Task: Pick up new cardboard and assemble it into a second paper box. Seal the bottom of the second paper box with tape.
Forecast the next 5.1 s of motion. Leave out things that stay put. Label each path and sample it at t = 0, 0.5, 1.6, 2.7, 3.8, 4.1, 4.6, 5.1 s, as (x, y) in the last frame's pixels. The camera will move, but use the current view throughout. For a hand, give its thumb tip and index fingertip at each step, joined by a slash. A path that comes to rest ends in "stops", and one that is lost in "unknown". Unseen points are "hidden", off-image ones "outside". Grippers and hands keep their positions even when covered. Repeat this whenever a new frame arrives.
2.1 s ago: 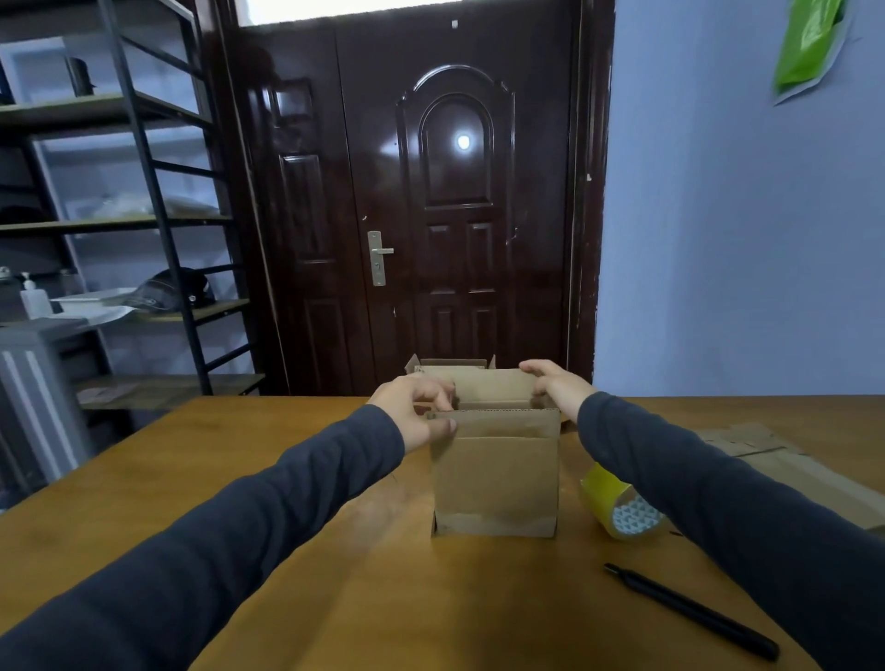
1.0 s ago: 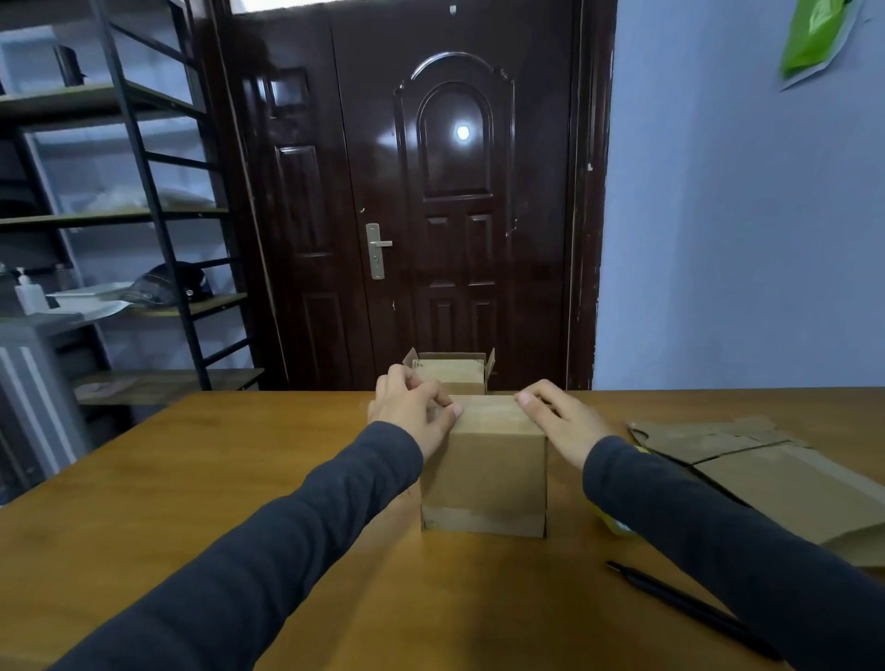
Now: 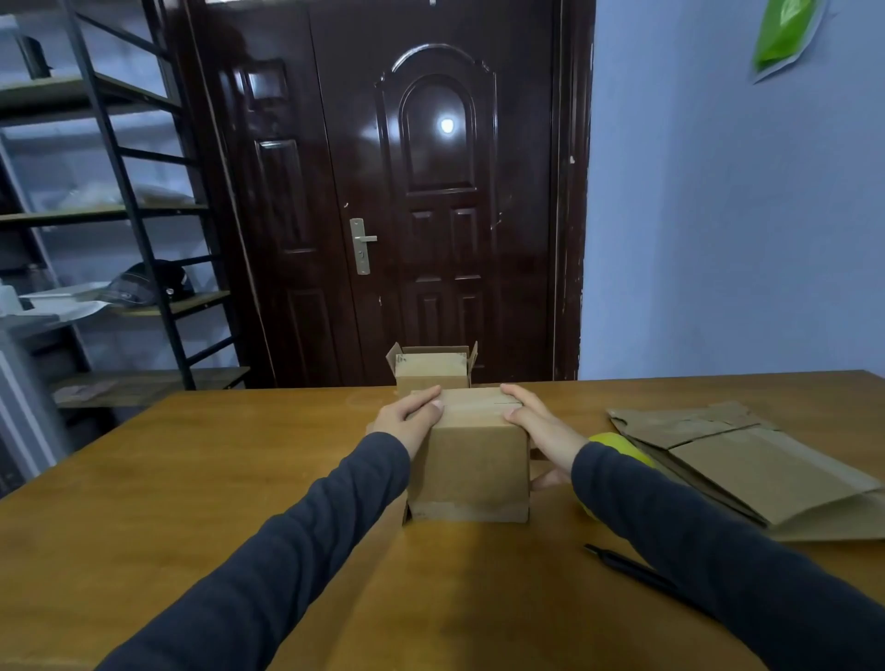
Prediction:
small brown cardboard box: (470, 455) (471, 455) (458, 482) (486, 476) (473, 482) stops
yellow tape roll: (617, 454) (617, 454) (617, 454) (555, 357) (455, 404) (443, 396) (467, 396) (467, 398)
left hand: (444, 397)/(446, 384) (447, 393)/(449, 381) (426, 436)/(428, 418) (452, 429)/(449, 412) (418, 399)/(421, 408) (410, 410)/(417, 412) (391, 416)/(397, 418) (398, 436)/(396, 433)
right hand: (504, 408)/(497, 383) (508, 402)/(499, 380) (495, 446)/(486, 419) (556, 330)/(547, 317) (434, 350)/(445, 363) (453, 423)/(465, 393) (484, 392)/(478, 372) (479, 385)/(473, 356)

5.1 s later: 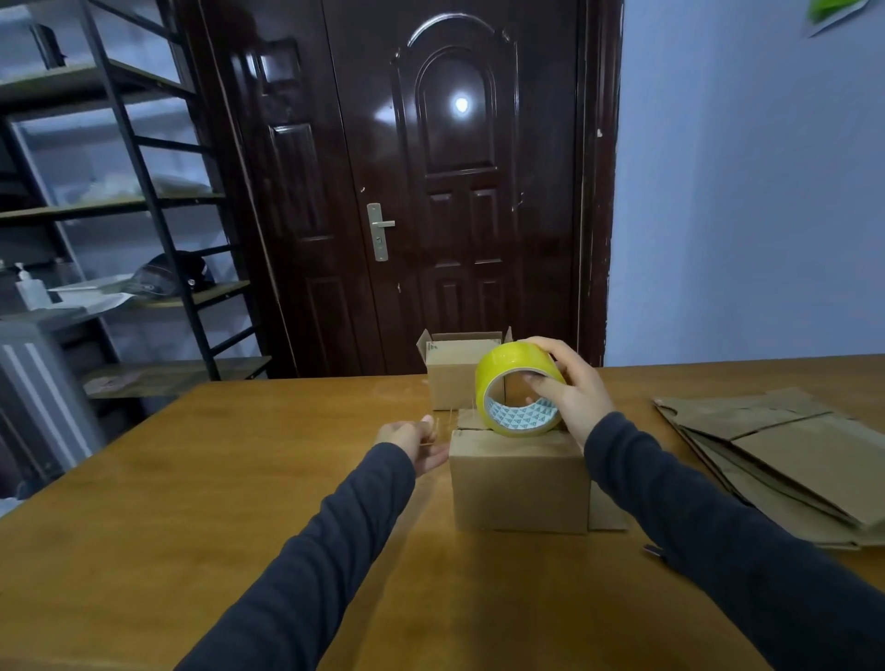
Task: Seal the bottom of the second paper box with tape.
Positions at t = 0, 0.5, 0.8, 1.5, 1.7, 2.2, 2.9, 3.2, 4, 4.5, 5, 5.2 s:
small brown cardboard box: (520, 479) (519, 478) (519, 477) (523, 478) (518, 476) (525, 478) (529, 469) (529, 468) (534, 476) (538, 478) stops
yellow tape roll: (520, 389) (513, 390) (513, 390) (514, 390) (513, 390) (509, 389) (662, 424) (656, 417) (620, 464) (635, 462) (658, 467) (658, 467)
black utility knife: (657, 553) (657, 553) (657, 553) (657, 553) (657, 553) (657, 553) (657, 553) (657, 553) (657, 553) (657, 553) (784, 607) (755, 510)
left hand: (436, 429)/(434, 425) (450, 434)/(456, 448) (445, 436)/(448, 473) (433, 380)/(463, 398) (429, 399)/(468, 441) (508, 485)/(484, 407) (501, 487)/(479, 417) (498, 490)/(479, 418) (538, 414)/(489, 401) (579, 405)/(542, 407) stops
right hand: (526, 374)/(518, 342) (520, 376)/(512, 344) (520, 375)/(512, 343) (523, 379)/(513, 341) (522, 386)/(527, 340) (523, 398)/(518, 368) (668, 398)/(617, 368) (671, 397)/(613, 358) (621, 445)/(583, 411) (624, 470)/(623, 383) (714, 587)/(748, 596) (698, 486)/(709, 507)

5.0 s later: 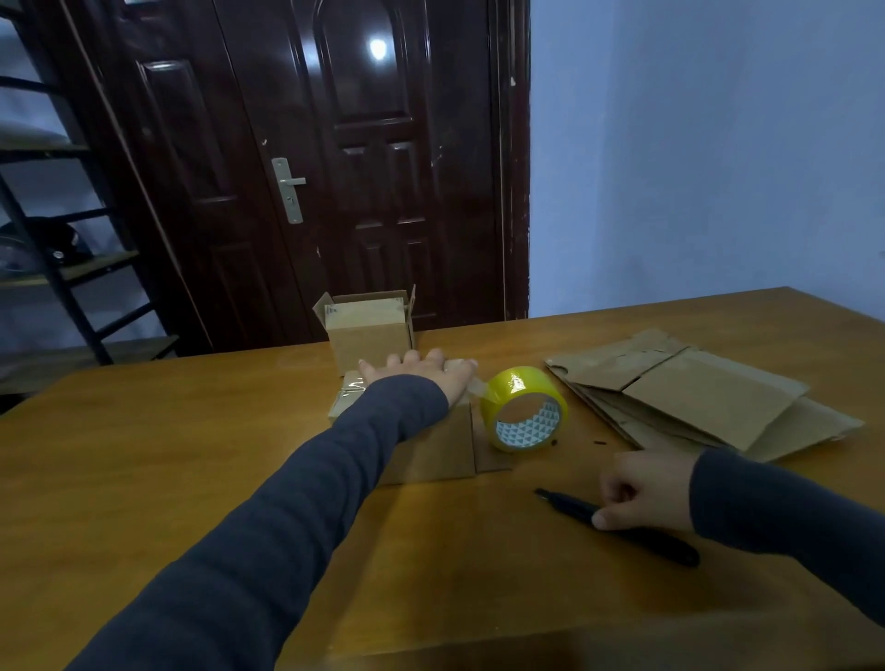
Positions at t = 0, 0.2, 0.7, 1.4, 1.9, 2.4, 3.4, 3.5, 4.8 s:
yellow tape roll: (523, 408) (523, 408) (523, 408) (523, 408) (523, 408) (523, 408) (523, 408) (523, 408) (555, 406)
black utility knife: (619, 527) (592, 444) (503, 387) (509, 384) (504, 363) (500, 381) (504, 348) (499, 355) (572, 400)
left hand: (467, 360)/(438, 360) (469, 361)/(438, 360) (459, 358)/(435, 363) (474, 372)/(436, 364) (473, 372)/(435, 363) (472, 372)/(434, 364) (473, 371)/(435, 363) (474, 371)/(434, 362) (485, 397)/(433, 372)
right hand: (585, 514)/(613, 518) (568, 425)/(578, 443) (509, 383)/(504, 376) (517, 382)/(514, 376) (510, 358)/(508, 358) (511, 369)/(511, 379) (515, 338)/(503, 344) (512, 347)/(504, 351) (574, 388)/(565, 397)

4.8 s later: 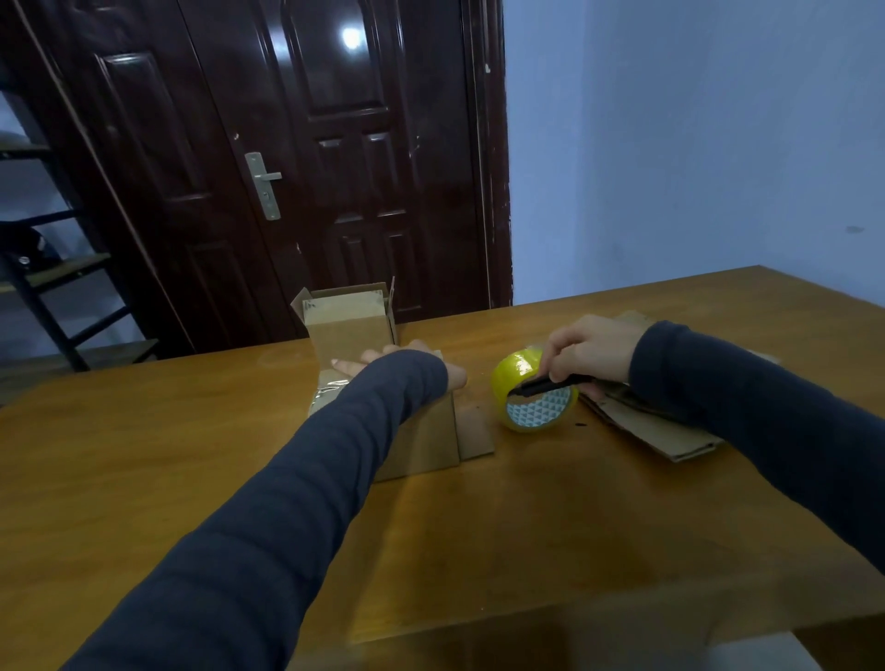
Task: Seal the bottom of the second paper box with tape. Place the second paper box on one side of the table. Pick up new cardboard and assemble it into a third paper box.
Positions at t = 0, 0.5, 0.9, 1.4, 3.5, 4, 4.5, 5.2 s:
small brown cardboard box: (416, 430) (419, 433) (414, 427) (388, 414) hidden (461, 312) (486, 319) (486, 319)
black utility knife: (550, 383) (564, 421) (566, 456) (586, 464) stops
left hand: (466, 385)/(414, 363) (454, 375)/(413, 355) (409, 307)/(422, 332) (287, 358)/(295, 381) unknown
right hand: (551, 371)/(542, 381) (574, 432)/(573, 433) (573, 460)/(571, 443) (456, 343)/(463, 364) unknown

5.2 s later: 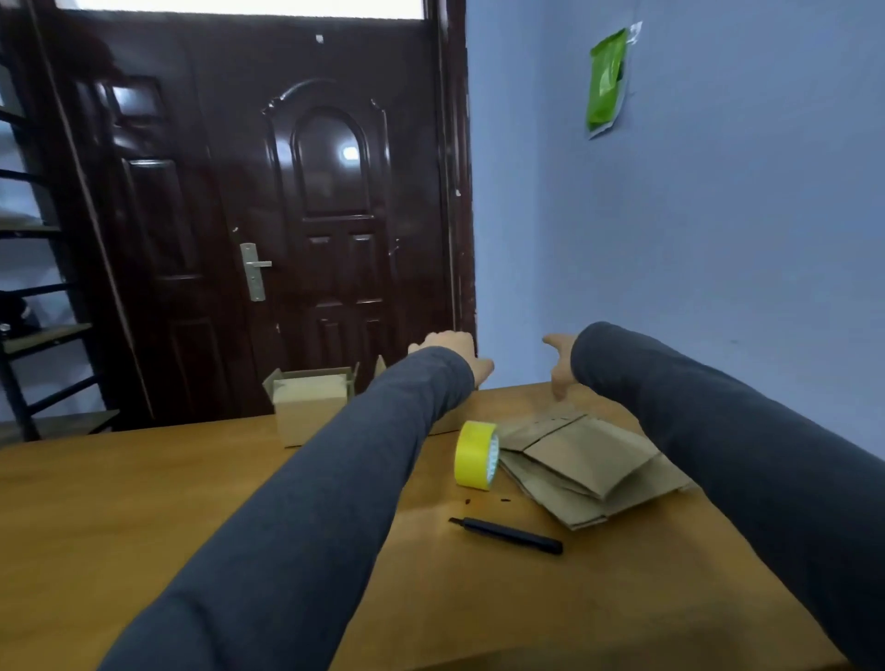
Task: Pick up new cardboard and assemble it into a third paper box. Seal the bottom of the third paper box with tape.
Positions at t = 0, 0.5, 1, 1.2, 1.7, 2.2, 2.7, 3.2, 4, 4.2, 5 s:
foldable brown cardboard box: (581, 450) (584, 449) (587, 387) (562, 356) (329, 402) (311, 469) (331, 461) (330, 460) (341, 464) (340, 463) (355, 483)
left hand: (484, 361)/(468, 357) (553, 478)/(553, 440) (538, 372)/(553, 367) (513, 312)/(522, 316) (310, 347)/(323, 350) (298, 410)/(273, 418) (334, 391)/(313, 411) (337, 390)/(313, 408) (328, 409)/(311, 405) (316, 413)/(310, 422) (312, 456)/(331, 442)
right hand: (556, 398)/(546, 333) (621, 449)/(633, 439) (622, 383)/(640, 395) (590, 337)/(592, 366) (338, 306)/(367, 350) (366, 411)/(374, 413) (369, 399)/(387, 395) (358, 386)/(383, 395) (361, 400)/(369, 385) (356, 417)/(362, 404) (466, 373)/(471, 383)

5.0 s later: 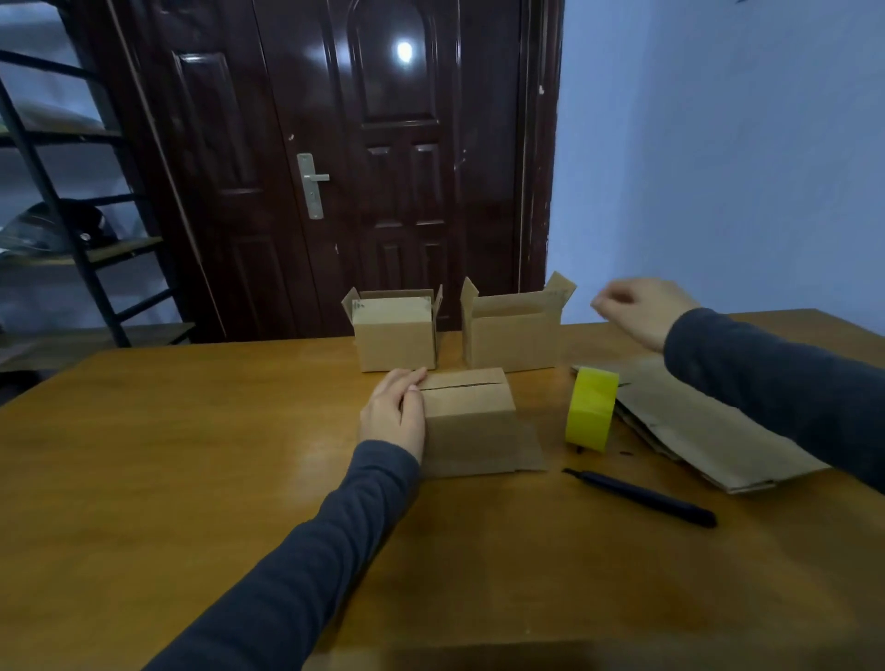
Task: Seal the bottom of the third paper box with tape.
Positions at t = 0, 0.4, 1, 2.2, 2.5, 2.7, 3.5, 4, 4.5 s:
yellow tape roll: (592, 408) (586, 410) (465, 362) (471, 356) (456, 334) (450, 342) (428, 326) (437, 346) (450, 354)
foldable brown cardboard box: (463, 422) (463, 424) (462, 431) (450, 434) stops
left hand: (409, 386)/(427, 371) (410, 384)/(426, 370) (421, 383)/(425, 366) (440, 298)/(446, 303) (391, 298)/(392, 307) (397, 325)/(388, 335) (377, 357)/(390, 357) (331, 372)/(337, 374) (348, 417)/(359, 415)
right hand: (598, 300)/(598, 314) (549, 396)/(585, 375) (427, 312)/(430, 321) (445, 332)/(458, 325) (455, 363)/(470, 341) (457, 347)/(465, 311) (437, 336)/(435, 338) (461, 339)/(449, 326) (476, 343)/(472, 302)

